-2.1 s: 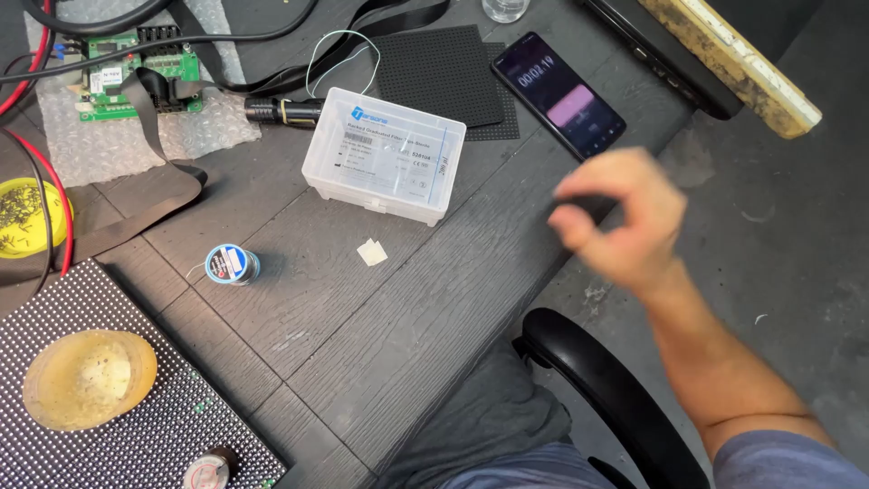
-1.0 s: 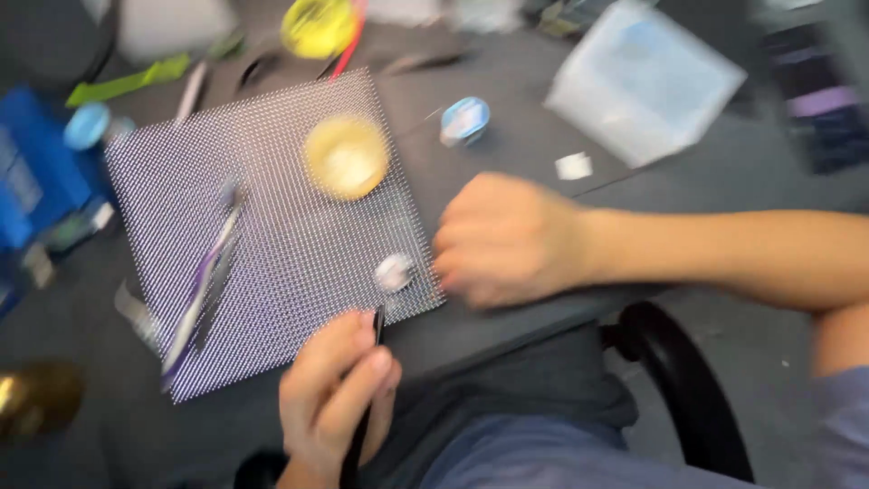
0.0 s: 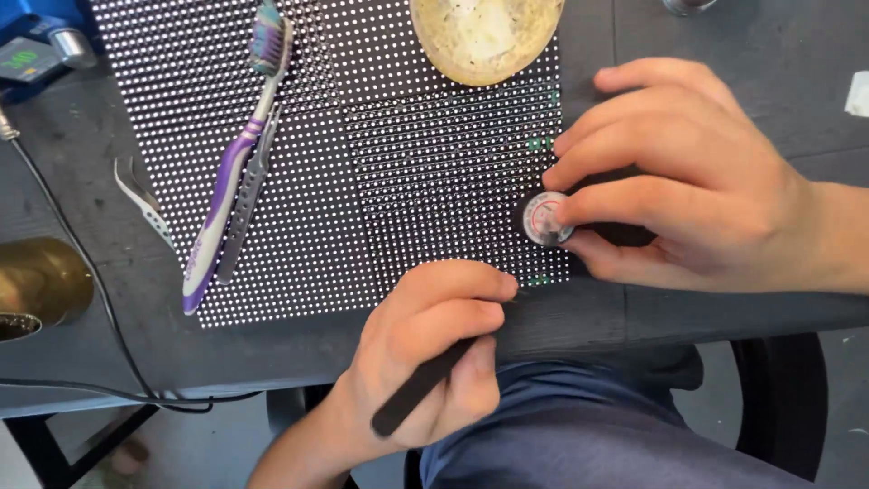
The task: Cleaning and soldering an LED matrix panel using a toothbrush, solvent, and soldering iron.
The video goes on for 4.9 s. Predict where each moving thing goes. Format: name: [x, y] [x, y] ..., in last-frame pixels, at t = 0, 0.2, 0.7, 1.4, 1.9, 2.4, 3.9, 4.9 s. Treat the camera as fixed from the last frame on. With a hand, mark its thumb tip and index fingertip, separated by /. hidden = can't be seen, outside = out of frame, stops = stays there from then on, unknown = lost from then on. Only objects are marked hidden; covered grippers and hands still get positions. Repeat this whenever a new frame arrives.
black tweezers: [434, 369] [458, 373] [464, 367] [519, 341] [522, 340] [524, 338] [526, 347] [527, 350]
small dark jar with round labelled lid: [547, 219] [551, 218] [572, 231] [569, 229] [570, 228] [573, 226] hidden [574, 226]
left hand: [491, 341]/[495, 312] [505, 340]/[506, 313] [512, 335]/[511, 312] [546, 307]/[547, 289] [547, 308]/[548, 291] [548, 309]/[547, 290] [547, 301]/[550, 296] [549, 305]/[552, 297]
right hand: [560, 229]/[555, 212] [564, 239]/[554, 201] [570, 231]/[551, 204] [581, 229]/[553, 207] [583, 228]/[554, 210] [583, 217]/[555, 208] unknown

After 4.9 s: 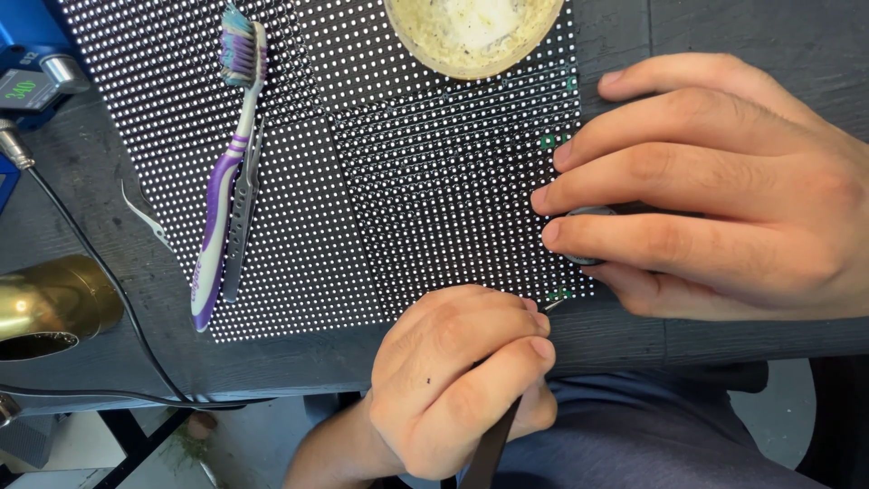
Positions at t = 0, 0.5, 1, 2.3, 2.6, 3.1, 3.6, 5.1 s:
black tweezers: [506, 410] [511, 414] [509, 414] [514, 413] [514, 413] [504, 415] [420, 403] [80, 224]
small dark jar with round labelled lid: [587, 235] [586, 236] [587, 237] [589, 237] [591, 237] [594, 236] [684, 115] hidden
left hand: [536, 354]/[540, 344] [538, 357]/[542, 348] [539, 357]/[544, 349] [542, 361]/[546, 349] [547, 369]/[549, 349] [544, 374]/[549, 352] [462, 391]/[446, 364] [27, 354]/outside
right hand: [574, 244]/[549, 235] [576, 243]/[549, 236] [573, 243]/[549, 236] [579, 242]/[550, 234] [584, 246]/[551, 234] [587, 245]/[554, 234] [651, 111]/[631, 110] [571, 365]/[546, 334]

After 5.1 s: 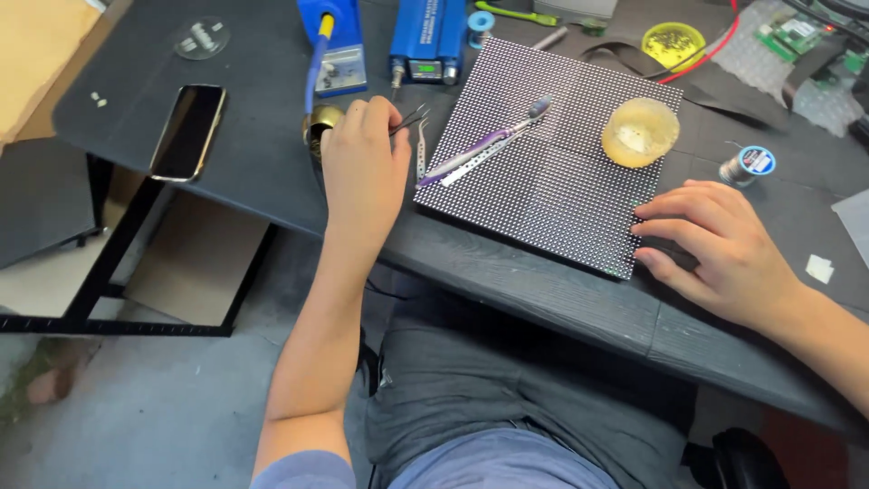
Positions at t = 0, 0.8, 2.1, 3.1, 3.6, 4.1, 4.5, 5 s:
purple and white toothbrush: [486, 143] [486, 143] [486, 143] [535, 159] [546, 159] [568, 164] [663, 153] [749, 176]
black tweezers: [405, 122] [388, 147] stops
straight silver tweezers: [481, 158] [503, 164] hidden [400, 152] stops
yellow flux cup: [639, 133] [639, 133] [639, 133] [639, 133] [639, 133] [639, 133] [659, 129] [745, 155]
left hand: [406, 132]/[398, 128] [487, 177]/[469, 170] [428, 136]/[408, 147] [540, 174]/[532, 157] [557, 176]/[532, 164] [585, 161]/[565, 136] [685, 178]/[681, 96] [726, 201]/[773, 119]
right hand: [641, 254]/[638, 233] [643, 257]/[642, 241] [621, 296]/[616, 245] outside outside outside outside outside

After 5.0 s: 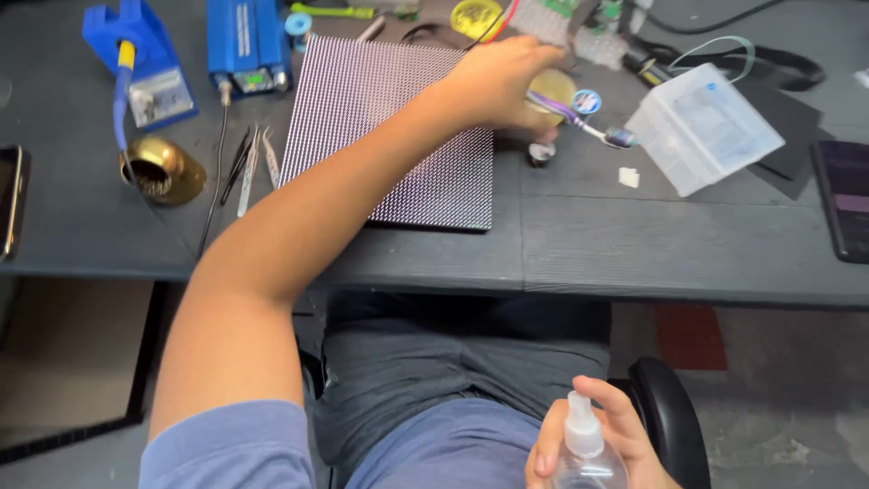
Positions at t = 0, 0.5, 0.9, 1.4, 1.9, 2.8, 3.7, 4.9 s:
purple and white toothbrush: [563, 113] [464, 99] [458, 138] [464, 110] [452, 152] [449, 151] [442, 162] [445, 155]
yellow flux cup: [549, 95] [522, 84] stops
clear spray bottle: [587, 455] [510, 301] [463, 251] [455, 245] [484, 227] [532, 116] [506, 106] [502, 106]
left hand: [544, 137]/[557, 60] [469, 79]/[422, 105] [436, 97]/[411, 108] [456, 66]/[412, 87] [465, 129]/[410, 125] [449, 118]/[430, 121] [461, 139]/[423, 132] [465, 135]/[420, 127]
right hand: [588, 488]/[583, 377] [492, 335]/[525, 252] [466, 287]/[483, 204] [466, 276]/[477, 206] [498, 262]/[531, 187] [535, 124]/[494, 81] [521, 144]/[489, 99] [518, 142]/[487, 97]

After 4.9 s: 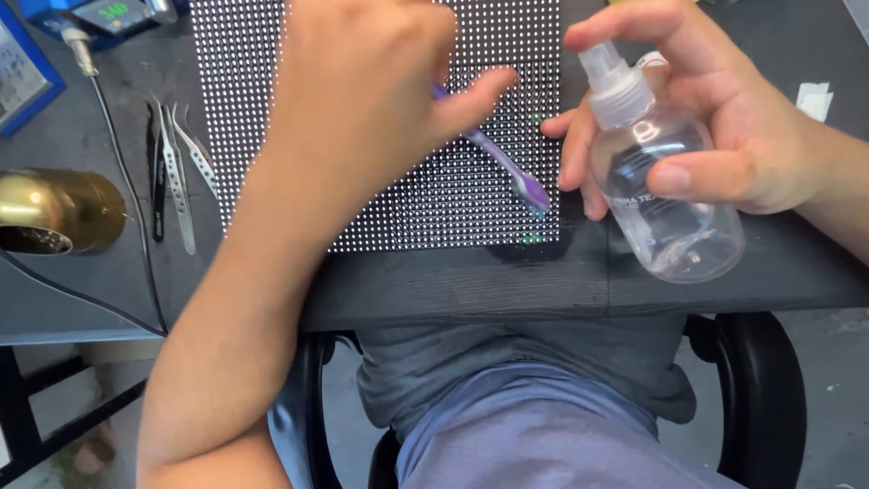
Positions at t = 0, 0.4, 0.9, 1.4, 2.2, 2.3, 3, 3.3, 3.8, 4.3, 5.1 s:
purple and white toothbrush: [482, 141] [496, 174] [487, 156] [497, 153] [475, 148] [490, 162] [446, 59] [432, 83] [412, 71] stops
straight silver tweezers: [176, 179] [176, 179] [176, 179] [176, 179] [176, 179] [176, 179] [176, 179] [176, 179] [160, 161] [368, 254] [491, 261]
clear spray bottle: [661, 177] [661, 175] [662, 177] [661, 175] [660, 177] [658, 176] [666, 155] [646, 186] [645, 197] [654, 177] [647, 129]
left hand: [517, 97]/[431, 97] [522, 109]/[442, 100] [530, 93]/[439, 101] [538, 88]/[447, 96] [516, 81]/[429, 90] [516, 93]/[434, 99] outside/[361, 39] [380, 6]/outside [162, 207]/[140, 217] [296, 257]/[289, 262] [485, 279]/[478, 270]
right hand: [658, 184]/[575, 43] [655, 184]/[577, 42] [658, 187]/[578, 43] [654, 185]/[577, 40] [654, 192]/[576, 45] [653, 189]/[575, 47] [678, 174]/[628, 3] [652, 174]/outside [645, 187]/outside [647, 182]/outside [648, 154]/outside

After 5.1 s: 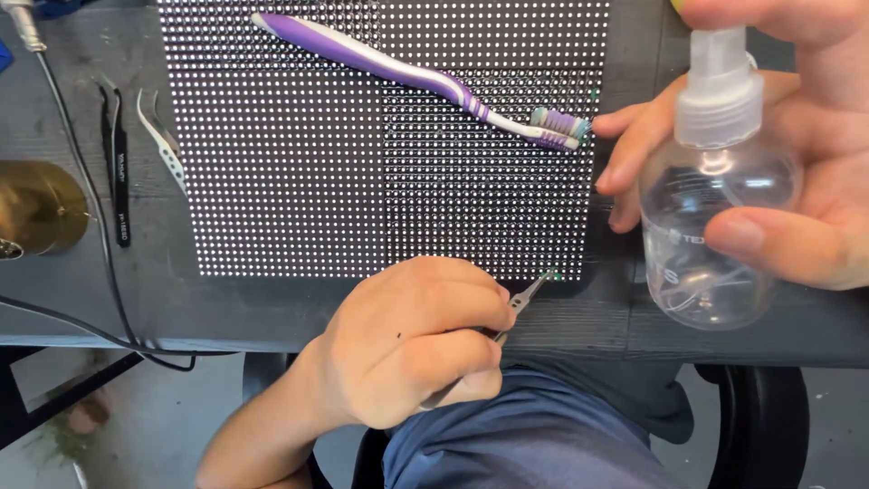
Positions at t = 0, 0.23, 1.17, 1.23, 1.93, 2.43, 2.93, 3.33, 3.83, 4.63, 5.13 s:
purple and white toothbrush: [424, 79] [424, 79] [424, 79] [424, 79] [424, 79] [424, 79] [424, 79] [424, 79] [424, 79] [459, 75] [608, 133]
straight silver tweezers: [505, 321] [505, 322] [502, 328] [502, 328] [528, 350] outside outside outside outside [76, 236] [76, 236]
clear spray bottle: [717, 204] [716, 203] [716, 204] [716, 204] [742, 217] [727, 256] [712, 154] [713, 193] [727, 224] outside outside
left hand: [499, 357]/[492, 345] [499, 349]/[489, 344] [495, 352]/[484, 351] [496, 356]/[480, 352] [497, 412]/[491, 395] outside outside outside outside [407, 86]/[394, 85] [529, 160]/[522, 158]
right hand: [712, 231]/[688, 12] [712, 227]/[689, 9] [707, 232]/[688, 17] [707, 230]/[688, 14] [730, 248]/[745, 5] [726, 252]/[716, 16] [729, 127]/[641, 84] [716, 176]/[630, 123] [734, 218]/outside unknown

